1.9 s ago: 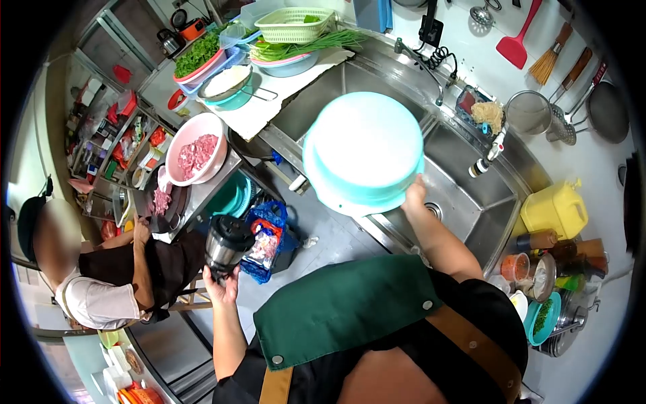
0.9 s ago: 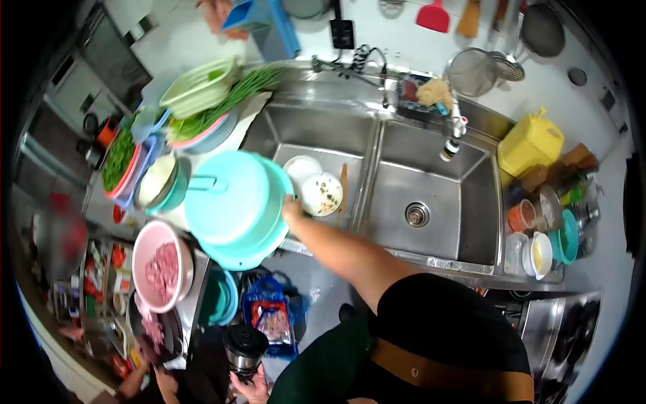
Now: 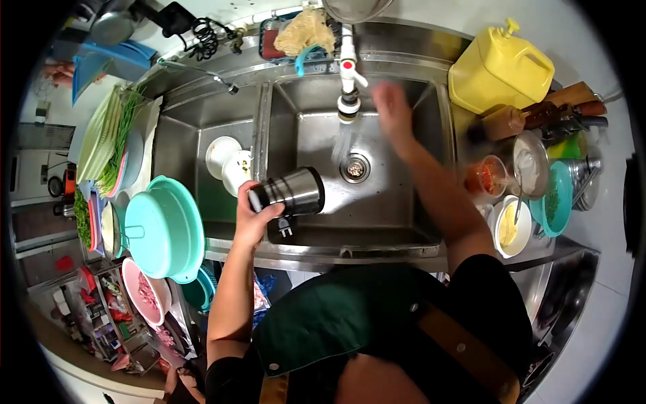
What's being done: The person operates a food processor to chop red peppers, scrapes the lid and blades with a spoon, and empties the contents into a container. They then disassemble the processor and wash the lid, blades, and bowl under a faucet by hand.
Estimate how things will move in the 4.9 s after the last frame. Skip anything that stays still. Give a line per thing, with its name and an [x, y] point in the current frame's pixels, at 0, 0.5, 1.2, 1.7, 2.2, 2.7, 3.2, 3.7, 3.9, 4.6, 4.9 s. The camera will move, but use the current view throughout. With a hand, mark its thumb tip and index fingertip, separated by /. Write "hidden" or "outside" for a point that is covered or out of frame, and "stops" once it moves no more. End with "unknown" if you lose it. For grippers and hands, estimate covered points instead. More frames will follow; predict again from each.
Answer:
steel and black food processor motor: [289, 193] [329, 174] [283, 171] [278, 183] [291, 180] [272, 188] [238, 210] [252, 217] [263, 211] [287, 190] [288, 187]
beige dishcloth: [304, 33] [304, 33] [304, 33] [304, 33] [304, 33] [304, 33] [280, 33] [350, 149] [333, 147] [324, 189] [323, 189]
left hand: [279, 208]/[260, 183] [326, 176]/[304, 160] [253, 173]/[265, 173] [253, 201]/[251, 181] [268, 192]/[271, 184] [249, 205]/[250, 191] [211, 233]/[223, 217] [224, 235]/[236, 221] [235, 227]/[247, 215] [268, 201]/[261, 184] [274, 199]/[262, 182]
right hand: [365, 107]/[367, 92] [338, 113]/[336, 117] [324, 223]/[311, 207] [336, 159]/[315, 175] [325, 136]/[315, 141] [335, 147]/[334, 148] [274, 20]/[277, 14] [342, 145]/[341, 137] [337, 141]/[336, 134] [320, 173]/[317, 170] [324, 174]/[317, 169]

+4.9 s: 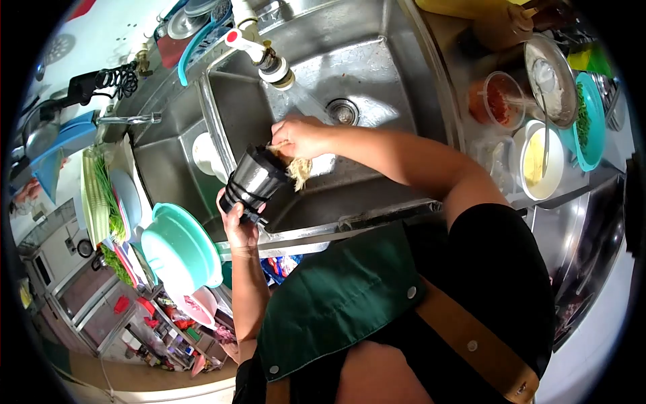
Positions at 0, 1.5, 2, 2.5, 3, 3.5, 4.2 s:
steel and black food processor motor: [254, 183] [248, 186] [252, 179] [230, 210] [216, 234] [210, 249] [216, 242]
beige dishcloth: [296, 167] [298, 168] [298, 156] [319, 103] [288, 131] [176, 14] [174, 7]
left hand: [240, 206]/[229, 187] [234, 218]/[225, 192] [243, 209]/[224, 182] [211, 249]/[213, 216] [213, 268]/[193, 244] [219, 273]/[193, 261] [208, 262]/[208, 256]
right hand: [287, 153]/[280, 150] [268, 157]/[271, 155] [275, 133]/[275, 134] [304, 99]/[306, 93] [286, 138]/[276, 138] [138, 18]/[134, 12] [344, 149]/[345, 144]

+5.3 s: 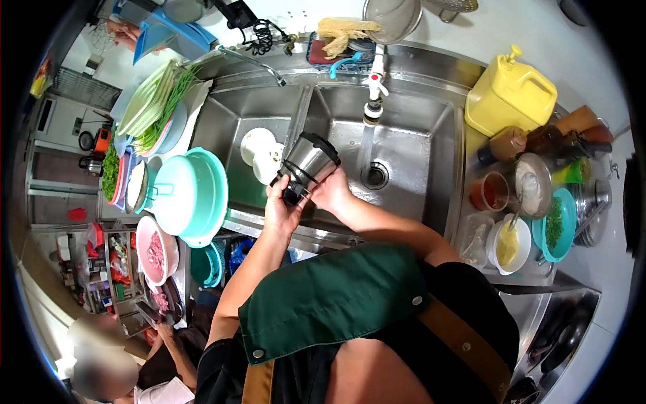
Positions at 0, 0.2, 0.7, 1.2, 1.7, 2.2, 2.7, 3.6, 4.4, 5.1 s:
steel and black food processor motor: [308, 166] [291, 159] [232, 221] [259, 339] outside outside outside outside stops
left hand: [282, 176]/[286, 173] [282, 174]/[264, 168] [228, 242]/[215, 240] [255, 352]/[250, 354] outside outside outside outside outside outside
right hand: [338, 158]/[310, 159] [354, 157]/[326, 161] [367, 99]/[373, 83] [311, 209]/[303, 194] [247, 387]/[245, 389] outside outside outside outside outside

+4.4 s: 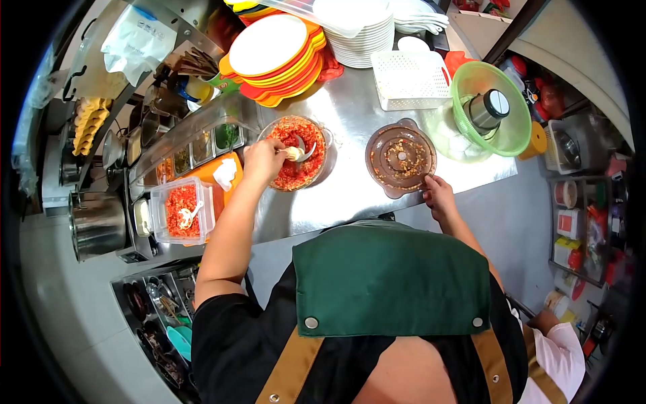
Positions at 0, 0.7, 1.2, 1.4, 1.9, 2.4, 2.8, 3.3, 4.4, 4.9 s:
round translucent processor lid: [401, 158] [420, 162] [401, 265] [383, 321] outside outside outside outside outside outside
processor blade with cream shaft: [295, 154] [280, 142] [343, 182] [384, 316] outside outside outside outside stops
left hand: [286, 154]/[281, 150] [265, 149]/[262, 147] [299, 191]/[303, 176] [350, 323]/[363, 315] outside outside outside outside outside outside
right hand: [426, 177]/[426, 178] [442, 192]/[440, 198] [398, 296]/[393, 298] [375, 340]/[369, 340] outside outside outside outside outside outside

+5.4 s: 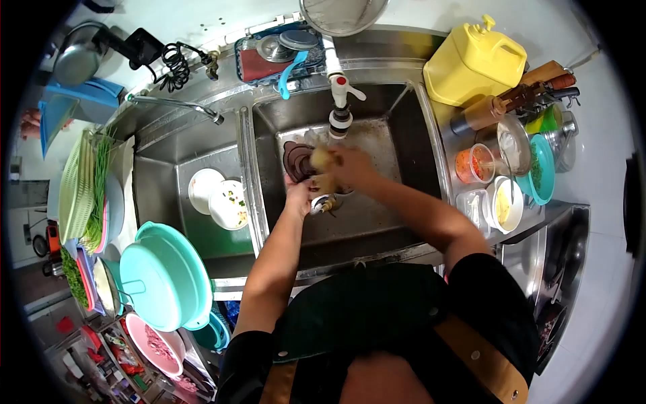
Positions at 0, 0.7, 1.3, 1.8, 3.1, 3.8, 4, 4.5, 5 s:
beige dishcloth: [322, 167] [327, 155] [339, 192] [368, 182] [326, 211] [340, 168] [351, 154] [355, 161] [348, 167]
round translucent processor lid: [304, 165] [332, 170] [321, 153] [340, 137] [266, 267] [255, 266] stops
processor blade with cream shaft: [325, 205] [325, 205] [325, 205] [325, 205] hidden [320, 151] [326, 155] [314, 148] [319, 144]
left hand: [309, 178]/[304, 166] [314, 145]/[323, 150] [305, 141]/[313, 145] [344, 145]/[337, 144] [292, 304]/[280, 284] [329, 162]/[330, 162] [337, 152]/[339, 160] [328, 147]/[329, 151] [329, 145]/[333, 148]
right hand: [330, 164]/[331, 145] [328, 144]/[332, 140] [337, 182]/[334, 180] [369, 175]/[369, 168] [330, 216]/[323, 208] [346, 171]/[339, 161] [356, 172]/[346, 166] [366, 157]/[364, 136] [347, 149]/[345, 147]

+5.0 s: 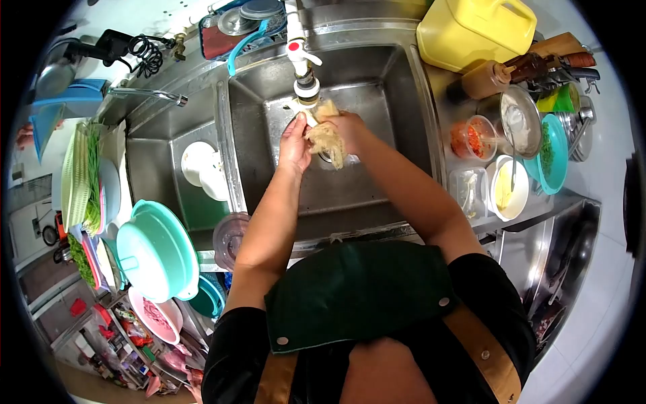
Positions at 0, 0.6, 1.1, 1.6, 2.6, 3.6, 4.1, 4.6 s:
beige dishcloth: [327, 136] [316, 153] [334, 154] [308, 149] [326, 148] [321, 142] [327, 147] [333, 137]
processor blade with cream shaft: [303, 112] [294, 114] [284, 116] [289, 125] [299, 135] [301, 122] stops
left hand: [302, 115]/[308, 117] [299, 120]/[306, 121] [279, 119]/[289, 119] [291, 126]/[305, 125] [294, 133]/[308, 138] [297, 122]/[316, 123] [289, 120]/[311, 130] [295, 118]/[309, 132]
right hand: [322, 117]/[322, 115] [308, 128]/[311, 123] [319, 146]/[317, 140] [307, 136]/[310, 129] [317, 132]/[315, 129] [317, 119]/[317, 116] [320, 131]/[323, 129] [327, 129]/[330, 113]

